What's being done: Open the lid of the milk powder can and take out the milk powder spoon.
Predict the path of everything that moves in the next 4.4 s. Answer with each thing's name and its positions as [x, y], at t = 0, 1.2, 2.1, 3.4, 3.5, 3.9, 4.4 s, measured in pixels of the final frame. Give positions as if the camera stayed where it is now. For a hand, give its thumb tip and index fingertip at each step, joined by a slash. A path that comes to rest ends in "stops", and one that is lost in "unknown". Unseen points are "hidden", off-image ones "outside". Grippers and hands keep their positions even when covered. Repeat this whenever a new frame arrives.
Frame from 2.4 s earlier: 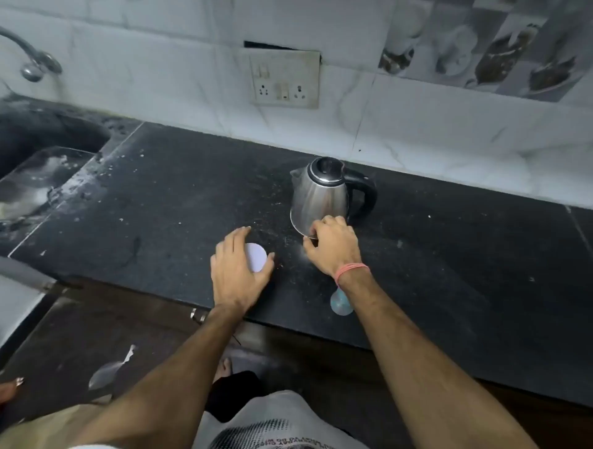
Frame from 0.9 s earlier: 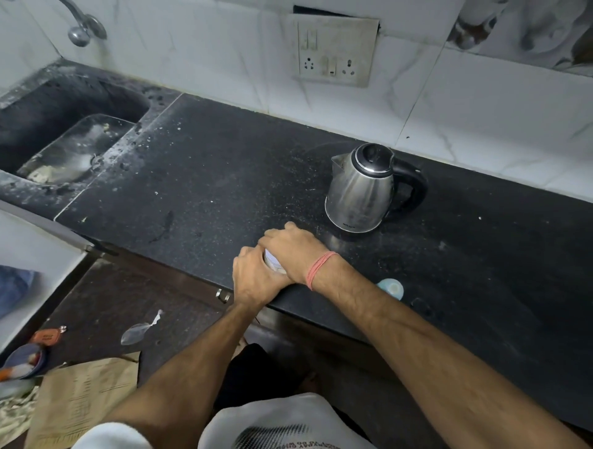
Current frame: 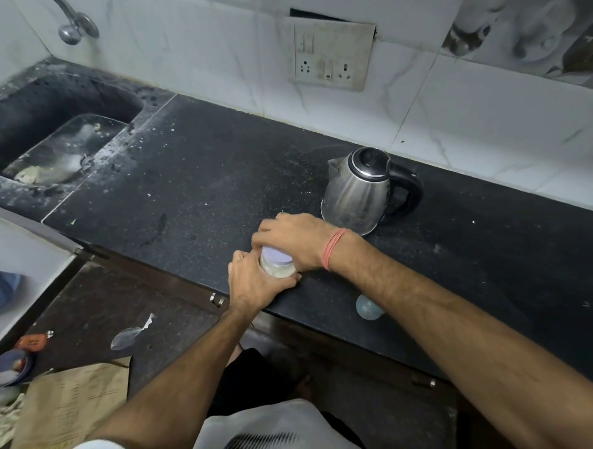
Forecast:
round lavender lid: [276, 254] [315, 287] hidden [324, 289] stops
teal nipple ring: [382, 299] [382, 299] [382, 299] [384, 307] [384, 308] [389, 304] [393, 289]
clear dome bottle cap: [387, 294] [387, 294] [387, 294] [387, 302] [387, 304] [391, 296] [405, 289]
left hand: [301, 277]/[272, 256] [303, 277]/[272, 243] [304, 274]/[277, 242] [392, 316]/[383, 293] [397, 316]/[382, 297] [388, 315]/[387, 295] [398, 322]/[384, 290]
right hand: [292, 265]/[256, 246] [300, 298]/[329, 268] [289, 256]/[292, 249] [390, 312]/[379, 282] [394, 315]/[376, 291] [377, 304]/[386, 283] [400, 306]/[389, 275]

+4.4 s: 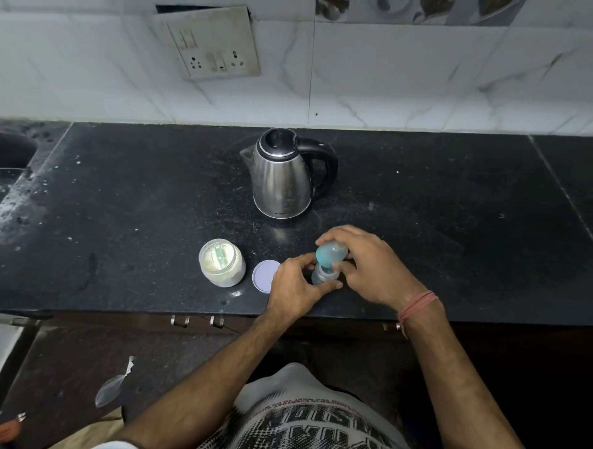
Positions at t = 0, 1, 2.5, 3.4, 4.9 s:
teal nipple ring: [324, 256] [324, 235] [322, 233] [348, 248] [352, 283]
clear dome bottle cap: [336, 252] [340, 233] [383, 242] [386, 275] [386, 275]
left hand: [343, 283]/[327, 258] [318, 230]/[329, 235] [308, 229]/[319, 234] [334, 242]/[344, 249] [338, 272]/[305, 225]
right hand: [337, 269]/[319, 244] [333, 243]/[330, 215] [368, 254]/[383, 229] [352, 264]/[367, 224] [351, 255]/[348, 237]

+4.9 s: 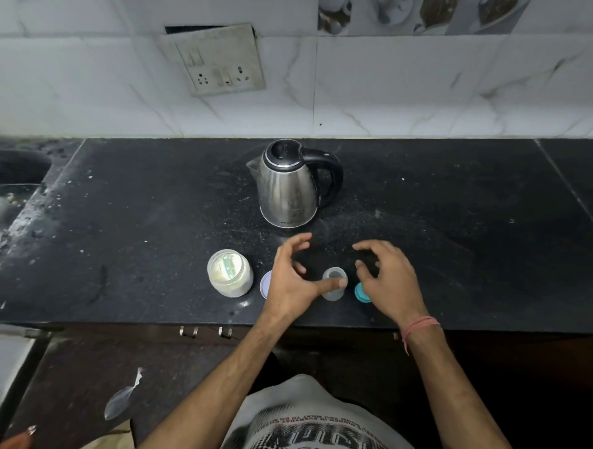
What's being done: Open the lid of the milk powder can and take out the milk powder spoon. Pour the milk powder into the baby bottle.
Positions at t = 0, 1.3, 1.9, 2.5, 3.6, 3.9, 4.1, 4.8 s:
small pale green scoop: [229, 268] [229, 268] [229, 268] [229, 266] [229, 261] [235, 259] [252, 253] [359, 273]
left hand: [346, 282]/[312, 234] [270, 228]/[240, 193] [255, 258]/[251, 224] [239, 289]/[237, 250] [242, 283]/[235, 249] [247, 294]/[231, 240] [242, 287]/[223, 224] [350, 299]/[336, 254]
right hand: [359, 263]/[355, 246] [286, 228]/[284, 202] [265, 216]/[260, 204] [226, 266]/[238, 255] [230, 257]/[233, 258] [246, 256]/[247, 258] [267, 254]/[268, 255] [376, 281]/[374, 278]

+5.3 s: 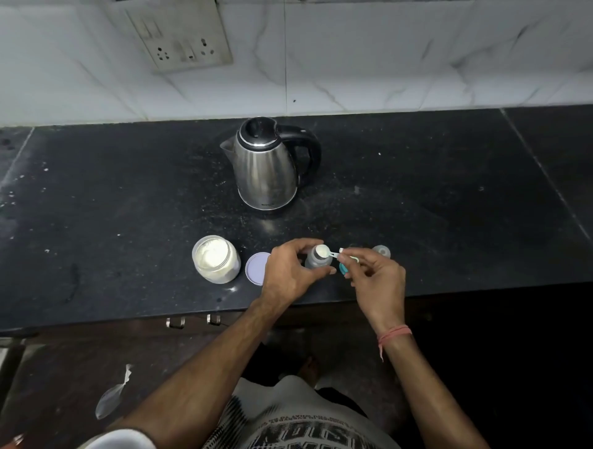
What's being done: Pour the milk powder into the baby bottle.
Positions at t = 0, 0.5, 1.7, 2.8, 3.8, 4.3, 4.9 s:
small pale green scoop: [330, 253] [325, 253] [326, 252] [336, 248] [224, 233] [214, 249] [215, 251]
left hand: [334, 271]/[320, 244] [335, 271]/[322, 245] [334, 269]/[322, 244] [343, 272]/[309, 223] [240, 260]/[203, 235] [238, 257]/[207, 238] [235, 265]/[206, 242]
right hand: [343, 258]/[343, 252] [345, 266]/[338, 256] [341, 262]/[340, 253] [351, 257]/[352, 249] [235, 227]/[236, 216] [211, 255]/[211, 245] [216, 252]/[212, 249]

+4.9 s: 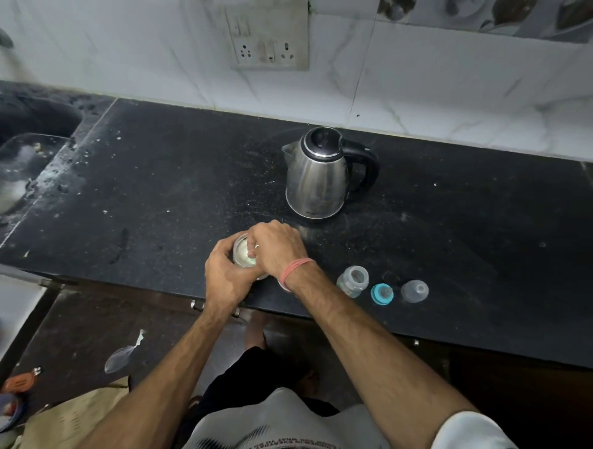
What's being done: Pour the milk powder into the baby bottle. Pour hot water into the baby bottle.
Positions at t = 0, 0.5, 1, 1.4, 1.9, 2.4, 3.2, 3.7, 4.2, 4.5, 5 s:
clear baby bottle: [353, 281] [353, 281] [355, 281] [356, 280] [315, 229] [313, 228] [313, 229] [325, 229] [327, 233] stops
steel electric kettle: [319, 175] [319, 175] [319, 175] [319, 175] [319, 175] [318, 174] [362, 202] [400, 227] [397, 227] [397, 225] [394, 223]
left hand: [271, 266]/[249, 238] [273, 263]/[231, 235] [326, 301]/[305, 282] [376, 294]/[362, 269] [333, 237]/[318, 222] [329, 241]/[316, 223] [322, 245]/[317, 225] [342, 247]/[323, 226] [343, 251]/[324, 230] stops
right hand: [256, 250]/[253, 245] [259, 258]/[260, 242] [320, 247]/[324, 234] [365, 237]/[370, 225] [363, 176]/[369, 165] [351, 133]/[358, 150] [427, 156]/[423, 196] [469, 163]/[457, 204] [451, 157]/[454, 200] [442, 155]/[452, 197] [431, 151]/[446, 190]

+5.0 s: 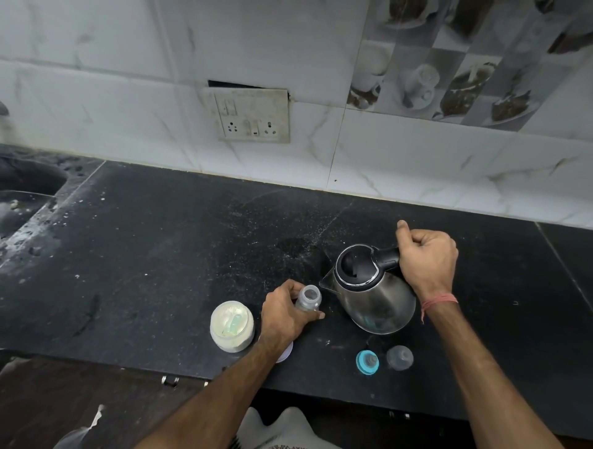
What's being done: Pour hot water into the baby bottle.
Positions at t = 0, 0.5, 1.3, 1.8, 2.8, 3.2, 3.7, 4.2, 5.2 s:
right hand: [401, 223]/[417, 260] [398, 222]/[414, 257] [400, 222]/[413, 258] [398, 221]/[409, 255] [396, 220]/[409, 254] [392, 219]/[404, 252] [394, 218]/[410, 250] [388, 215]/[403, 246] [391, 216]/[406, 247]

